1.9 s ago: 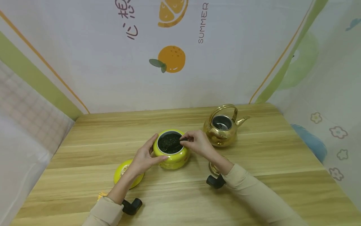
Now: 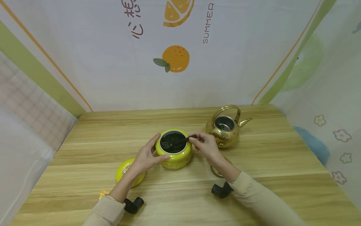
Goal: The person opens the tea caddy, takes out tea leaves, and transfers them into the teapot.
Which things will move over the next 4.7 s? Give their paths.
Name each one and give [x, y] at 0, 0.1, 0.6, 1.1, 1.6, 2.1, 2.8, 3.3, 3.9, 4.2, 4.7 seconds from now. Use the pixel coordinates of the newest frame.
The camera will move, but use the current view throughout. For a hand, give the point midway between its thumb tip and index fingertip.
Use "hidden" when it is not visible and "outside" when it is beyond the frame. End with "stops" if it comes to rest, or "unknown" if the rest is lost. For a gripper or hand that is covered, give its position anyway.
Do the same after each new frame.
dark long-handled tea scoop: [182, 141] [182, 141] [187, 139] [195, 135] [212, 130] [235, 126] [252, 125] [249, 124] [246, 124] [245, 124] [241, 123]
right hand: [187, 138] [187, 138] [194, 136] [204, 132] [225, 128] [251, 126] [265, 125] [261, 125] [256, 124] [254, 124] [247, 121]

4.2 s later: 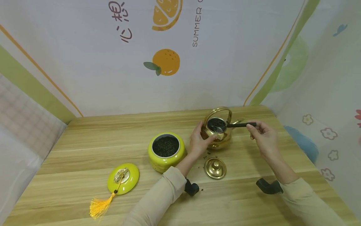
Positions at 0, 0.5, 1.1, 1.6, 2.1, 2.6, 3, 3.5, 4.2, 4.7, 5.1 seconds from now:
dark long-handled tea scoop: [236, 125] [231, 125] [227, 124] [228, 125] [241, 124] [272, 124] [266, 133] [261, 138] [256, 144] stops
right hand: [245, 125] [238, 122] [234, 121] [235, 120] [251, 119] [282, 123] [273, 132] [268, 139] [263, 152] [261, 154] [261, 150]

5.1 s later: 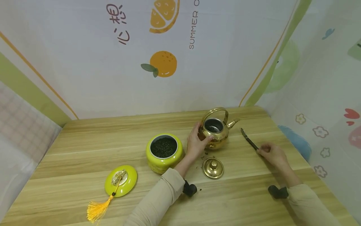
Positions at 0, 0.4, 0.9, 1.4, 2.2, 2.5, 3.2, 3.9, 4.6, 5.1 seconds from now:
gold teapot lid: [213, 168] [213, 168] [213, 168] [213, 167] [218, 163] [224, 152] [219, 126] [215, 124] stops
right hand: [257, 149] [237, 147] [217, 161] [212, 165] [216, 160] [224, 149] [220, 122] [214, 121] stops

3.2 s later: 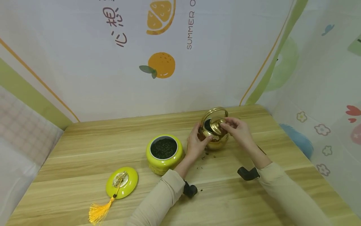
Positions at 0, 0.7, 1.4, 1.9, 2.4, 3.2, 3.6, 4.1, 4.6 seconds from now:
right hand: [220, 122] [214, 120] [212, 121] [212, 121] [211, 122] [211, 123] [213, 122] [213, 124] [192, 135]

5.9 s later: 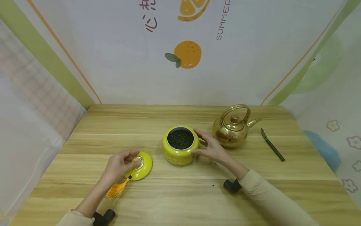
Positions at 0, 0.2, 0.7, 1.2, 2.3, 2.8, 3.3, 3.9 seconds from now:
yellow tea caddy lid with tassel: [138, 166] [138, 165] [138, 165] [141, 156] [181, 136] stops
left hand: [137, 159] [138, 160] [137, 161] [139, 151] [179, 130] [182, 131] stops

